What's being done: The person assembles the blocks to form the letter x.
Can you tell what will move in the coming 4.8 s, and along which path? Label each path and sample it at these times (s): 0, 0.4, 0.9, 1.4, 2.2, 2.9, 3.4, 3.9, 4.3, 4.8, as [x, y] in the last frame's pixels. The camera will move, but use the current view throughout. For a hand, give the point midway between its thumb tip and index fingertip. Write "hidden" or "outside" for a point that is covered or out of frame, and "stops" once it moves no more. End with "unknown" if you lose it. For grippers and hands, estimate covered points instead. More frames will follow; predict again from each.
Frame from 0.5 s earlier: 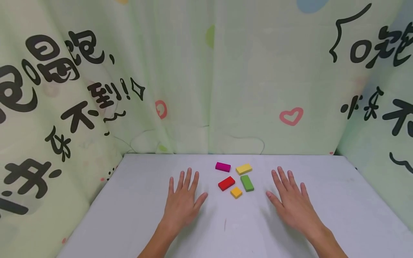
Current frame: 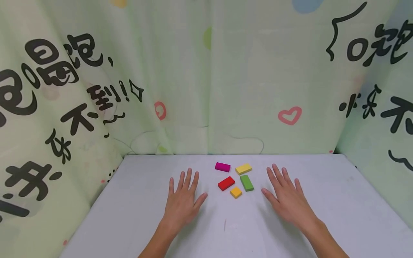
right hand: [269, 178] [266, 177] [259, 174] stops

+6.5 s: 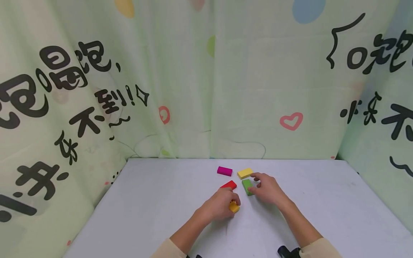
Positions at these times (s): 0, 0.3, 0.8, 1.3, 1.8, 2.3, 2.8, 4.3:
left hand: [242, 209] [242, 212] [242, 216] [243, 216] [243, 217] [243, 217] [243, 217] [241, 227]

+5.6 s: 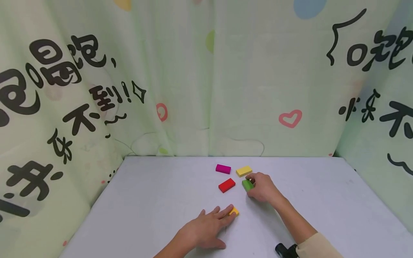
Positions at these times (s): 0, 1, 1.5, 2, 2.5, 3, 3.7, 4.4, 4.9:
green rectangular block: [248, 186] [250, 191] [252, 197] [251, 203] [251, 208] [250, 212] [249, 214] stops
right hand: [252, 185] [254, 190] [255, 195] [254, 201] [254, 206] [253, 210] [252, 212] stops

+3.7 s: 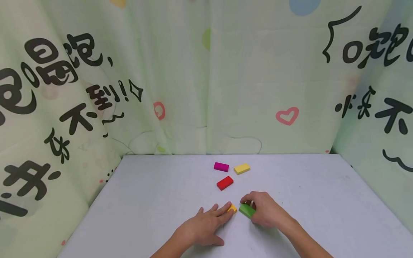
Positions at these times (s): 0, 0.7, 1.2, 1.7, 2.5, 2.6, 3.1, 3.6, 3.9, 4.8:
green rectangular block: [247, 211] [245, 211] [246, 211] [246, 213] [245, 215] [245, 215] [244, 216] stops
right hand: [250, 209] [248, 210] [248, 211] [249, 212] [246, 213] [246, 214] [246, 215] stops

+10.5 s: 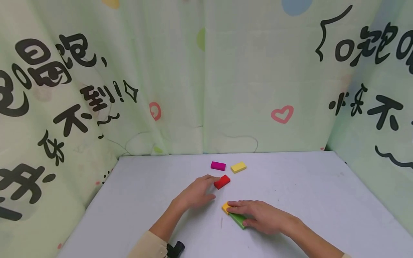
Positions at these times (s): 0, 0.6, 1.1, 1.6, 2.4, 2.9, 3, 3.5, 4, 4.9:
red rectangular block: [222, 182] [222, 182] [222, 182] [223, 181] [223, 182] [223, 182] [223, 182] [223, 184] [222, 186] [218, 194]
left hand: [223, 187] [226, 183] [229, 181] [230, 181] [230, 183] [230, 183] [230, 183] [230, 185] [228, 189] [225, 195]

